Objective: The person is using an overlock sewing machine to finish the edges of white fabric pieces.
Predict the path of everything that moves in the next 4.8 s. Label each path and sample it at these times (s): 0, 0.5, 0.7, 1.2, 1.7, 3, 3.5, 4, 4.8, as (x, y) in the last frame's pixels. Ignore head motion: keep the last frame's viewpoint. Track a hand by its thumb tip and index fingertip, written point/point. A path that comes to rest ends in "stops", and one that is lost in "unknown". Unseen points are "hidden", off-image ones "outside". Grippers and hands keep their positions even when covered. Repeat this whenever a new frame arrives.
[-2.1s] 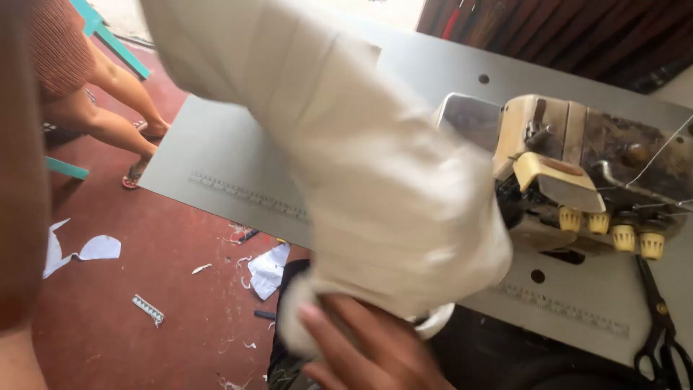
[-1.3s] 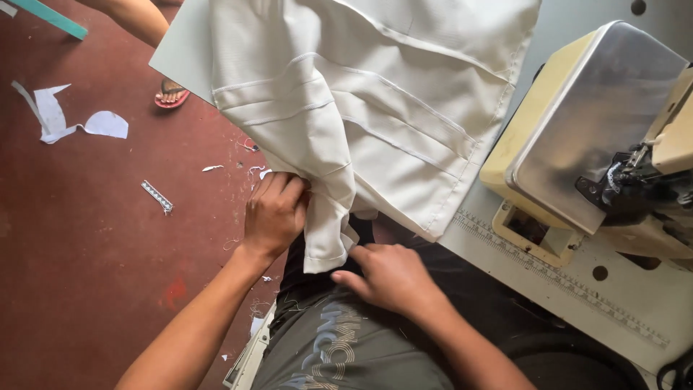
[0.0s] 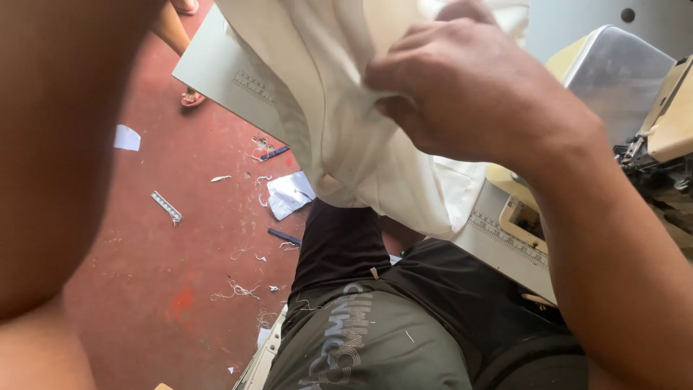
white garment with patterned trim: (363, 119) (360, 105) (347, 100) (369, 72) (466, 87) (547, 123) (549, 136) (548, 133) (532, 160)
left hand: (374, 55)/(409, 39) (320, 126)/(299, 119) (269, 96)/(258, 96) (186, 105)/(176, 93) unknown
right hand: (391, 100)/(394, 106) (389, 121)/(371, 110) (364, 123)/(359, 119) (206, 170)/(187, 155) (508, 148)/(500, 142) (575, 234)/(577, 228) (596, 244)/(592, 233) (599, 249)/(594, 232) (620, 255)/(612, 245)

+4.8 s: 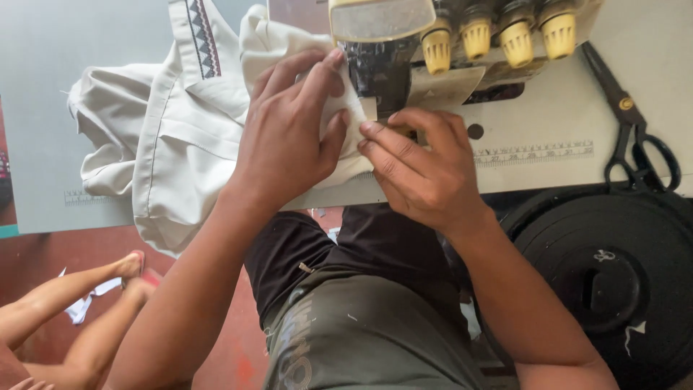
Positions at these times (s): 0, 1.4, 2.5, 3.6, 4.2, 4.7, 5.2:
white garment with patterned trim: (211, 130) (212, 138) (218, 121) (227, 93) (227, 101) (195, 62) (239, 88)
left hand: (340, 112)/(338, 57) (337, 102)/(344, 111) (346, 200)/(349, 186) (347, 106)/(354, 104) (330, 154)/(313, 124) (281, 50)/(298, 58) (377, 123)/(389, 117)
right hand: (370, 146)/(361, 140) (372, 145)/(372, 132) (357, 109)/(358, 96) (374, 142)/(371, 131) (364, 93)/(356, 84) (355, 112)/(367, 121) (370, 157)/(380, 158)

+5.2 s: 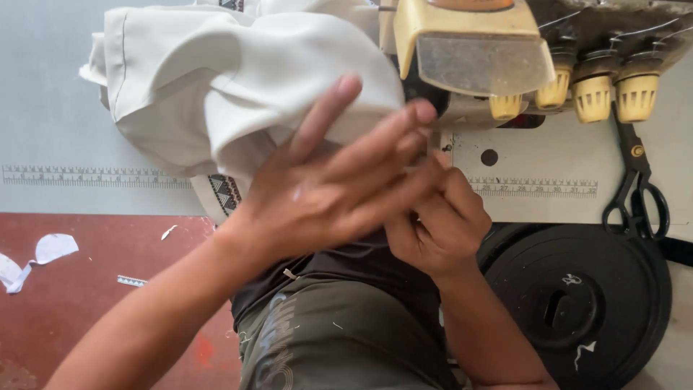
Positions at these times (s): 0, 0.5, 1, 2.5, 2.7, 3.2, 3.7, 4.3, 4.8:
white garment with patterned trim: (249, 92) (245, 80) (217, 69) (253, 81) (235, 79) (226, 77) (244, 91) (253, 85) (246, 82)
left hand: (412, 161)/(434, 163) (354, 141)/(373, 128) (388, 155)/(374, 85) (378, 117)/(372, 126) (374, 123)/(376, 95) (307, 123)/(307, 116) (369, 196)/(377, 187) (384, 145)/(391, 129) (377, 135)/(387, 126)
right hand: (392, 192)/(401, 191) (387, 185)/(393, 173) (397, 135)/(400, 121) (387, 178)/(390, 161) (392, 151)/(393, 136) (390, 121)/(393, 111) (400, 179)/(394, 163) (393, 192)/(390, 179) (406, 160)/(409, 153)

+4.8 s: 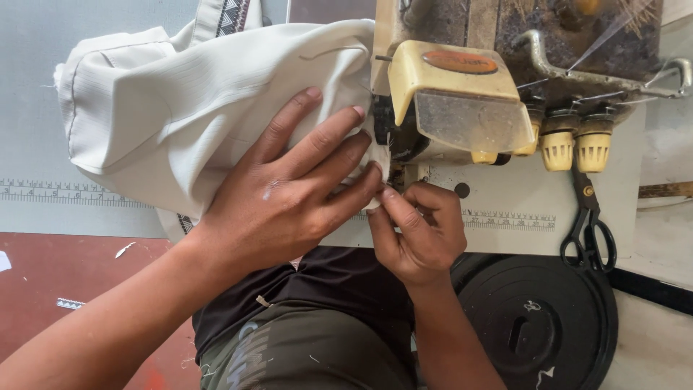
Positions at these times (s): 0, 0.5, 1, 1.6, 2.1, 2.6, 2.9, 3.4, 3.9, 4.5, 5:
white garment with patterned trim: (227, 114) (213, 110) (198, 104) (227, 108) (232, 117) (222, 113) (208, 114) (212, 129) (188, 96) (229, 129) (231, 120)
left hand: (359, 176)/(368, 166) (356, 187)/(372, 163) (289, 121)/(304, 111) (341, 179)/(352, 194) (371, 176)/(377, 171) (360, 168)/(361, 164) (353, 168)/(358, 143) (297, 224)/(295, 208) (297, 110)/(306, 114) (382, 178)/(409, 180) (365, 162)/(364, 160)
right hand: (383, 195)/(387, 190) (380, 169)/(385, 158) (374, 157)/(380, 150) (362, 189)/(380, 177) (368, 210)/(369, 205) (365, 203)/(370, 200) (379, 176)/(378, 167) (368, 160)/(367, 150) (362, 176)/(369, 174) (374, 200)/(390, 207) (372, 203)/(379, 192)

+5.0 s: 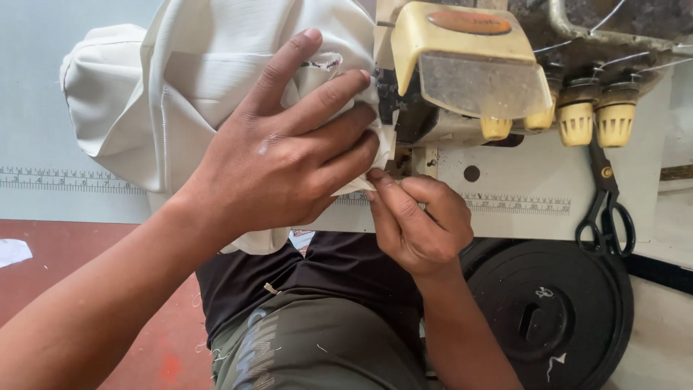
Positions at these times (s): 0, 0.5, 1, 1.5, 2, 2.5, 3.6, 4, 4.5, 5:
white garment with patterned trim: (222, 97) (203, 89) (206, 100) (167, 110) (209, 133) (217, 111) (211, 96) (210, 121) (206, 120) (150, 170)
left hand: (363, 139)/(362, 137) (339, 155)/(357, 118) (285, 189)/(283, 189) (292, 132)/(275, 141) (377, 146)/(374, 155) (365, 145)/(362, 153) (304, 183)/(303, 187) (361, 144)/(377, 154) (343, 151)/(345, 156) (335, 184)/(344, 133)
right hand: (373, 184)/(379, 172) (385, 152)/(390, 142) (354, 145)/(363, 138) (355, 165)/(368, 165) (380, 203)/(394, 192) (375, 185)/(382, 180) (361, 183)/(361, 180) (380, 204)/(381, 207) (374, 194)/(380, 183) (454, 158)/(452, 144)

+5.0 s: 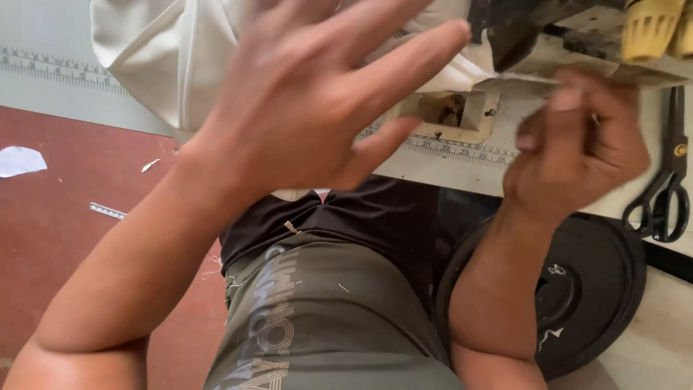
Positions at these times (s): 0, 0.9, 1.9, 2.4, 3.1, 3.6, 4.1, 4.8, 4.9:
white garment with patterned trim: (206, 54) (273, 23) (266, 10) outside (289, 35) (305, 9) outside (224, 1) (223, 12)
left hand: (410, 109)/(448, 38) (471, 94)/(447, 117) (437, 48)/(429, 67) (393, 87)/(404, 76) (480, 63)/(491, 77) (466, 66)/(471, 61) (433, 75)/(457, 52) (417, 12)/outside (395, 28)/outside
right hand: (551, 99)/(548, 83) (456, 107)/(454, 111) (444, 119)/(458, 111) (446, 80)/(452, 75) (469, 122)/(483, 120) (458, 121)/(469, 109) (465, 89)/(477, 68) (649, 105)/(685, 96) (664, 108)/(686, 101)

